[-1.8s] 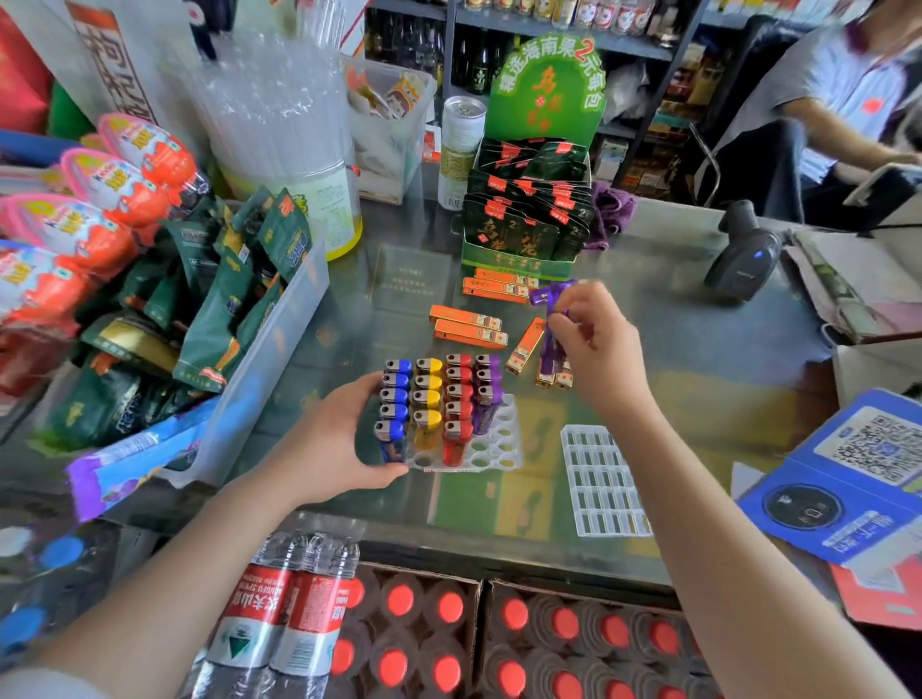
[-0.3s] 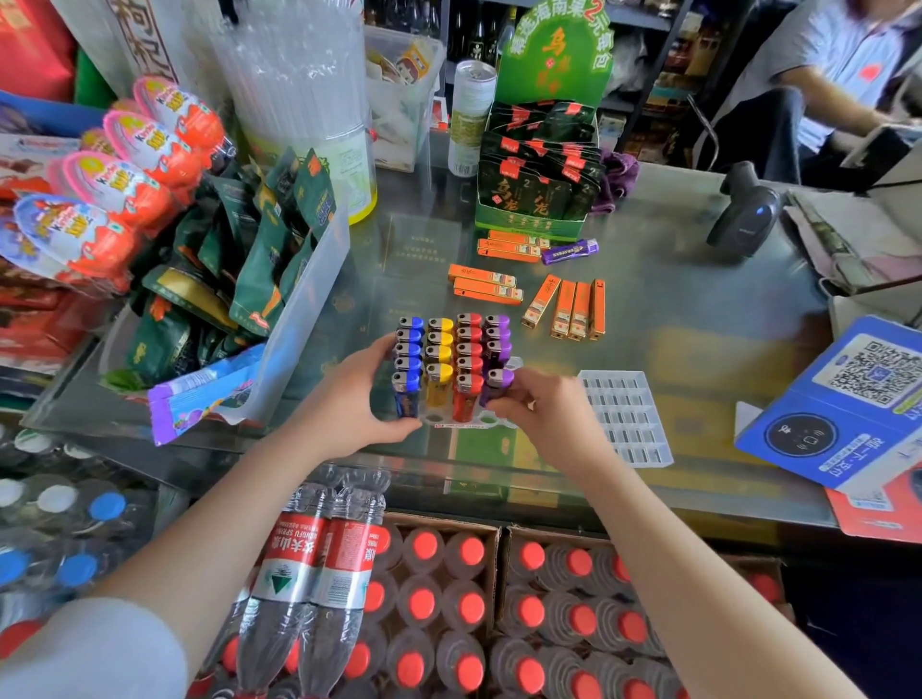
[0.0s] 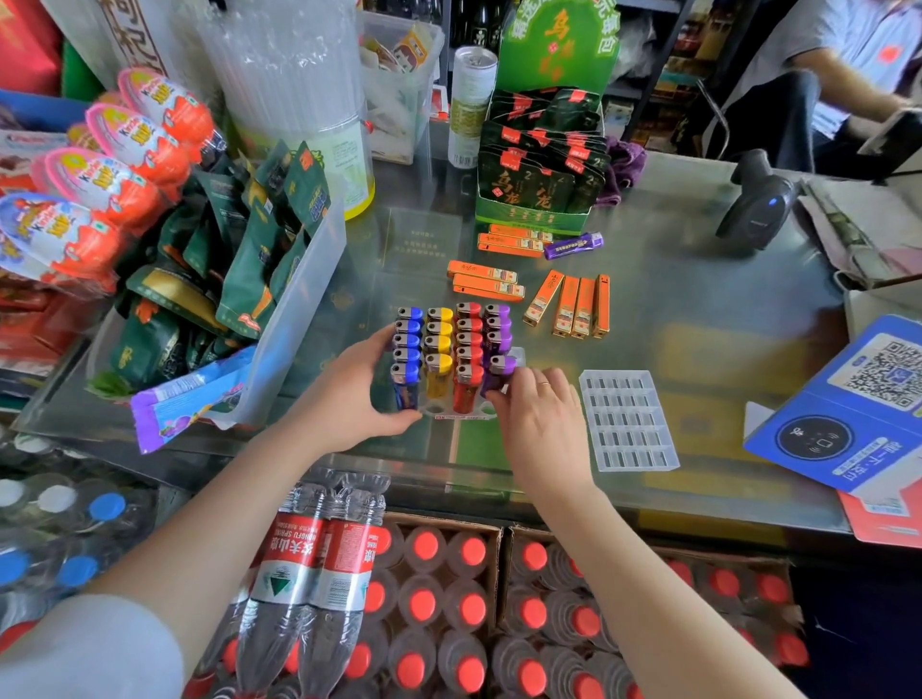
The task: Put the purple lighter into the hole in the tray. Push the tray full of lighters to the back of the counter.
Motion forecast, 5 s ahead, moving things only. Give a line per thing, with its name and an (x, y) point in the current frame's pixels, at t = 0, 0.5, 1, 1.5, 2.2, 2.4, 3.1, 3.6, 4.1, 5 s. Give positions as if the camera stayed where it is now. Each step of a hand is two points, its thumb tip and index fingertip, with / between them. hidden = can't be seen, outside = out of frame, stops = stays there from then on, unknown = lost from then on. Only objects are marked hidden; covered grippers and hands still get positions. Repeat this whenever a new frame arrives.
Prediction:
purple lighter: (498, 373) (502, 360) (502, 360) (502, 360) (507, 340) (508, 339) (468, 326) (449, 313) (452, 259) (444, 181)
purple lighter: (573, 245) (573, 245) (568, 246) (584, 233) (507, 367) (507, 366) (471, 353) (451, 337) (455, 285) (442, 204)
clear tray of colorful lighters: (457, 372) (469, 362) (475, 353) (476, 352) (469, 353) (470, 353) (426, 346) (410, 335) (415, 280) (414, 198)
orange lighter: (488, 288) (488, 288) (488, 288) (488, 288) (488, 288) (488, 288) (488, 288) (503, 287) (517, 285) hidden
orange lighter: (481, 272) (481, 272) (481, 272) (481, 272) (481, 272) (481, 272) (481, 272) (501, 273) (521, 274) (521, 275)
left hand: (425, 414)/(428, 327) (432, 402)/(441, 334) (435, 396)/(442, 326) (442, 391)/(447, 322) (437, 398)/(425, 317) (438, 397)/(432, 318) (404, 390)/(393, 322) (388, 382)/(377, 322) (403, 319)/(393, 259) (397, 309)/(397, 282)
right hand: (493, 394)/(511, 399) (570, 318)/(549, 310) (571, 256)/(571, 248) (576, 244)/(595, 227) (498, 379)/(514, 375) (495, 383)/(512, 381) (486, 380)/(479, 362) (469, 289)/(439, 267) (464, 317)/(472, 299) (458, 228)/(462, 216)

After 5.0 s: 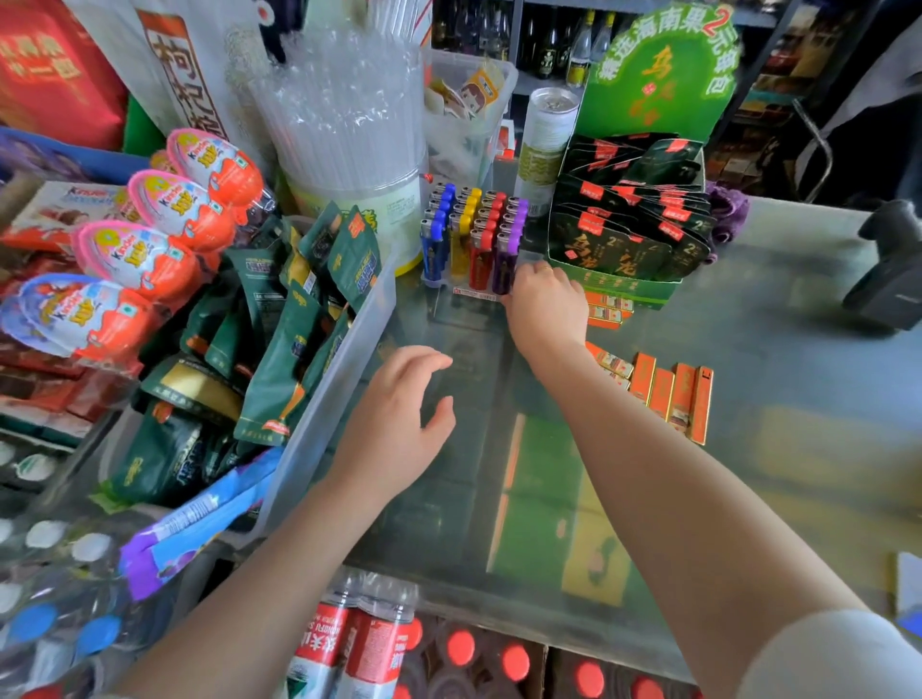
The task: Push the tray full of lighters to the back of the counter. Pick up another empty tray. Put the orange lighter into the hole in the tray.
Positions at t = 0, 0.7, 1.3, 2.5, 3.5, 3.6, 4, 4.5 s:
white plastic grid tray: hidden (755, 602) (512, 577) (508, 532) (501, 538) (500, 537) (492, 536) (463, 557)
orange lighter: hidden (597, 386) (597, 386) (543, 430) (486, 432) (481, 430) (480, 416) (502, 405)
left hand: (446, 395)/(448, 361) (571, 551)/(574, 508) (458, 584)/(470, 460) (478, 553)/(465, 434) (474, 552)/(463, 447) (474, 550)/(461, 446) (476, 541)/(463, 441) (457, 496)/(467, 426)
right hand: (520, 290)/(526, 275) (663, 593)/(745, 548) (520, 588)/(507, 489) (553, 441)/(553, 417) (487, 437)/(485, 428) (478, 443)/(477, 434) (478, 433)/(471, 428) (503, 417)/(488, 414)

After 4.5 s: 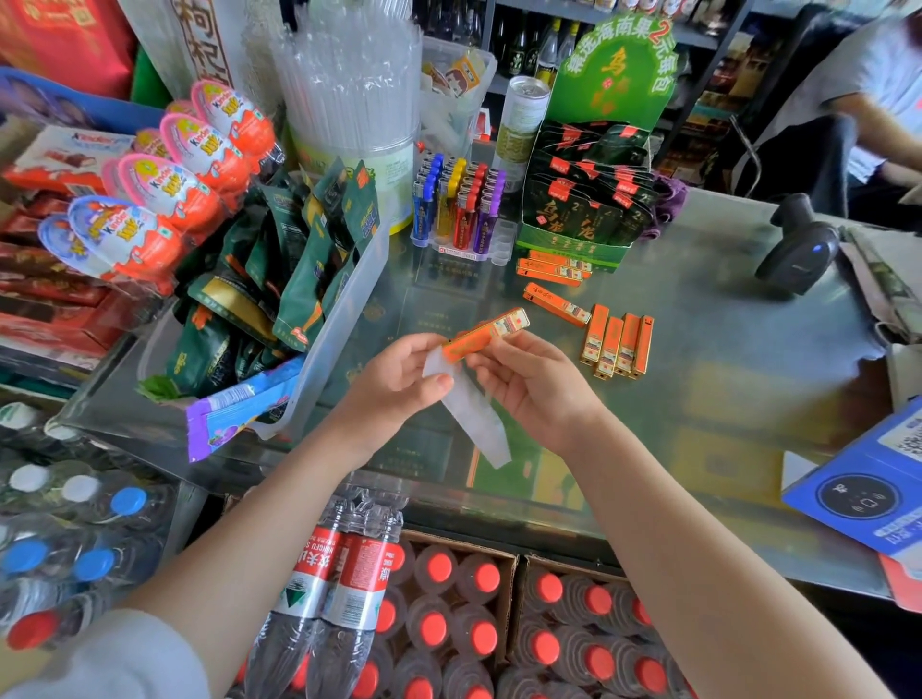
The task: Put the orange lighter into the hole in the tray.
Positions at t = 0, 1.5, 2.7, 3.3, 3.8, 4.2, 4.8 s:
white plastic grid tray: (468, 405) (499, 391) (498, 377) (479, 396) (481, 393) (482, 401) (486, 400)
orange lighter: (486, 334) (484, 326) (459, 338) stops
orange lighter: (556, 304) (556, 304) (529, 329) (519, 337) (509, 337) (476, 344) (472, 347)
left hand: (456, 385)/(458, 348) (480, 413)/(469, 339) (472, 411)/(457, 319) (450, 431)/(441, 336) (456, 429)/(443, 342) (455, 433)/(443, 348) (458, 431)/(450, 344)
right hand: (488, 339)/(476, 335) (472, 332)/(478, 334) (539, 327)/(519, 312) (541, 333)/(509, 314) (505, 335)/(506, 333) (477, 346)/(476, 344) (483, 365)/(469, 340)

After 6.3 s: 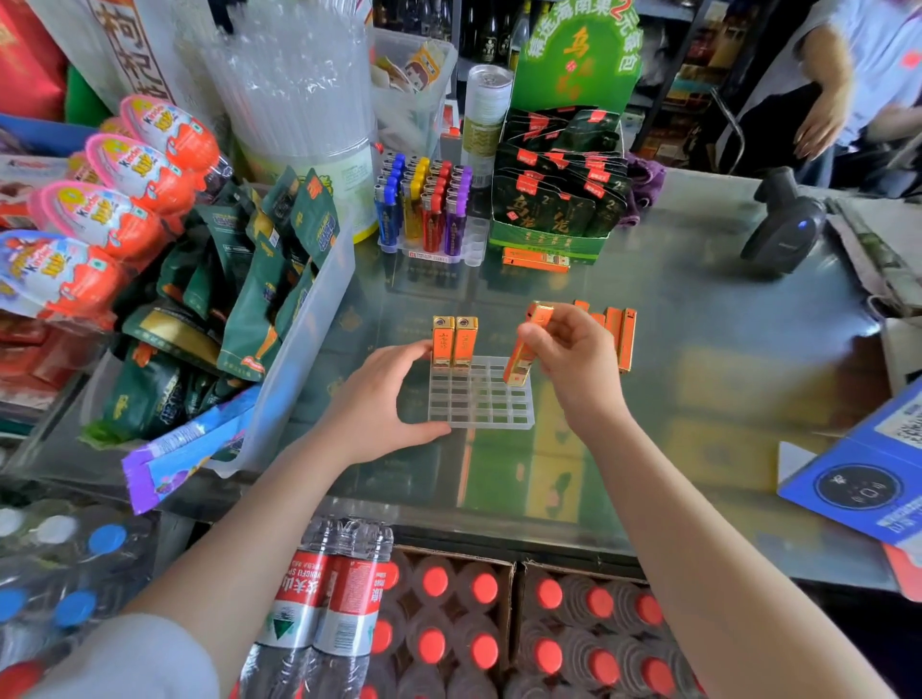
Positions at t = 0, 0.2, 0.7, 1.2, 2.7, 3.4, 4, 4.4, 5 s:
white plastic grid tray: (480, 392) (480, 392) (481, 394) (480, 395) (480, 393) (485, 397) (484, 413) stops
orange lighter: (527, 343) (511, 346) (513, 335) (486, 337) (491, 355) stops
orange lighter: (627, 339) (627, 339) (627, 339) (627, 339) (627, 339) (635, 349) (533, 364) (528, 351) (512, 357)
left hand: (453, 425)/(439, 340) (454, 425)/(438, 339) (452, 424)/(438, 338) (451, 425)/(439, 340) (450, 423)/(437, 338) (452, 425)/(449, 342) (454, 443)/(444, 356) stops
right hand: (521, 323)/(526, 319) (495, 348)/(501, 334) (497, 362)/(499, 348) (479, 357)/(475, 340) (566, 346)/(556, 328) (644, 367)/(651, 365) (509, 388)/(520, 355) (500, 377)/(513, 362) (489, 377)/(503, 368)

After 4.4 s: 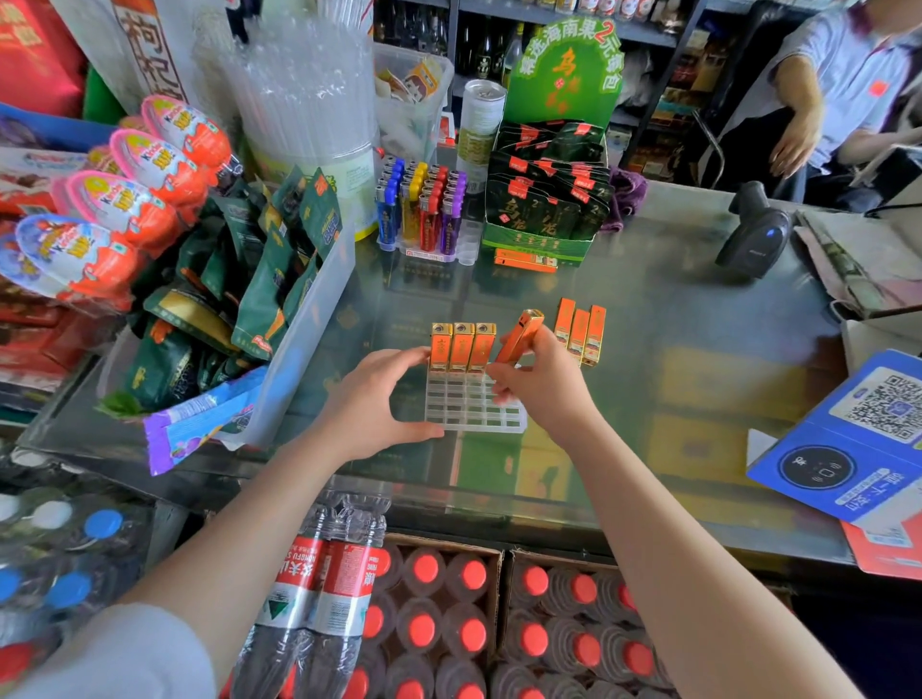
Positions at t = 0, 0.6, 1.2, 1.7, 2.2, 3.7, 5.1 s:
orange lighter: (595, 333) (595, 333) (595, 333) (595, 330) (593, 332) (555, 349) (524, 341)
left hand: (445, 426)/(436, 346) (443, 427)/(434, 347) (442, 427)/(434, 345) (447, 425)/(434, 346) (448, 426)/(435, 350) (465, 433)/(455, 350) (455, 422)/(434, 342)
right hand: (491, 365)/(504, 352) (480, 367)/(494, 358) (482, 366)/(493, 368) (605, 345)/(599, 321) (596, 329)/(606, 321) (546, 357)/(543, 345) (578, 337)/(581, 321)

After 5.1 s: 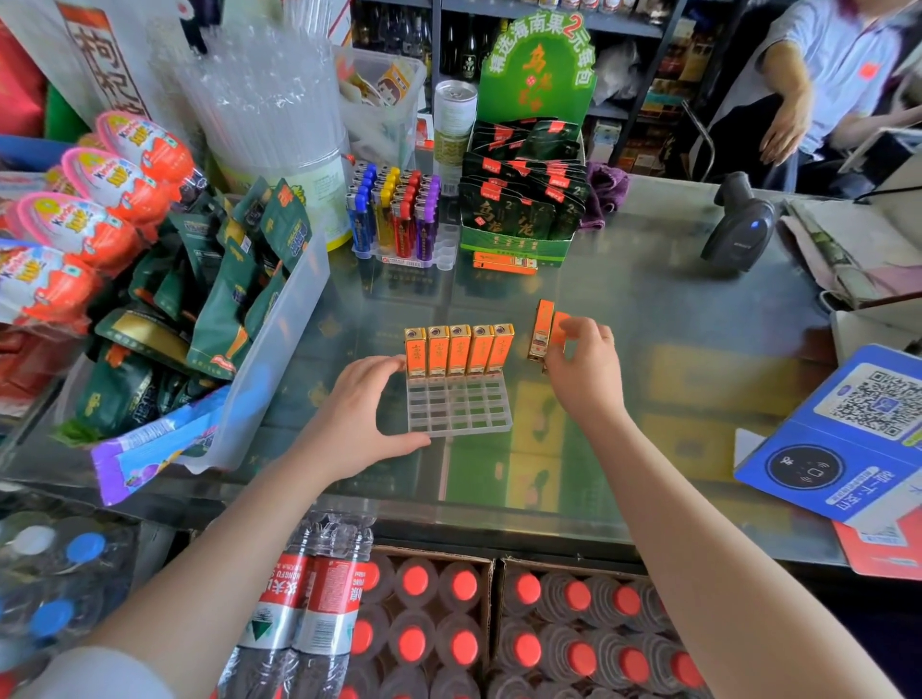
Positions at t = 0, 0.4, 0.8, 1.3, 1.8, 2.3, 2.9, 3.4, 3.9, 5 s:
white plastic grid tray: (458, 401) (459, 400) (459, 399) (461, 402) (447, 413) (446, 412) (443, 412) (442, 411) (458, 404) (452, 417)
orange lighter: (558, 337) (556, 342) (561, 336) (546, 344) (425, 384) (426, 380) (417, 376) (419, 365) (418, 377) (418, 377)
orange lighter: (540, 330) (540, 330) (540, 330) (540, 330) (540, 330) (540, 330) (540, 330) (540, 330) (540, 330) (485, 381)
left hand: (432, 433)/(410, 351) (431, 432)/(417, 345) (431, 431)/(419, 347) (437, 438)/(420, 353) (433, 449)/(412, 368) (432, 448)/(411, 367) (434, 442)/(414, 370) (431, 444)/(414, 375) (431, 441)/(415, 360) (437, 459)/(409, 374)
right hand: (559, 340)/(562, 322) (556, 338)/(564, 314) (555, 332)/(573, 323) (536, 337)/(543, 331) (422, 390)/(411, 368) (427, 381)/(421, 354) (410, 374)/(413, 357) (399, 358)/(434, 353) (545, 322)/(545, 319) (466, 392)/(479, 390)

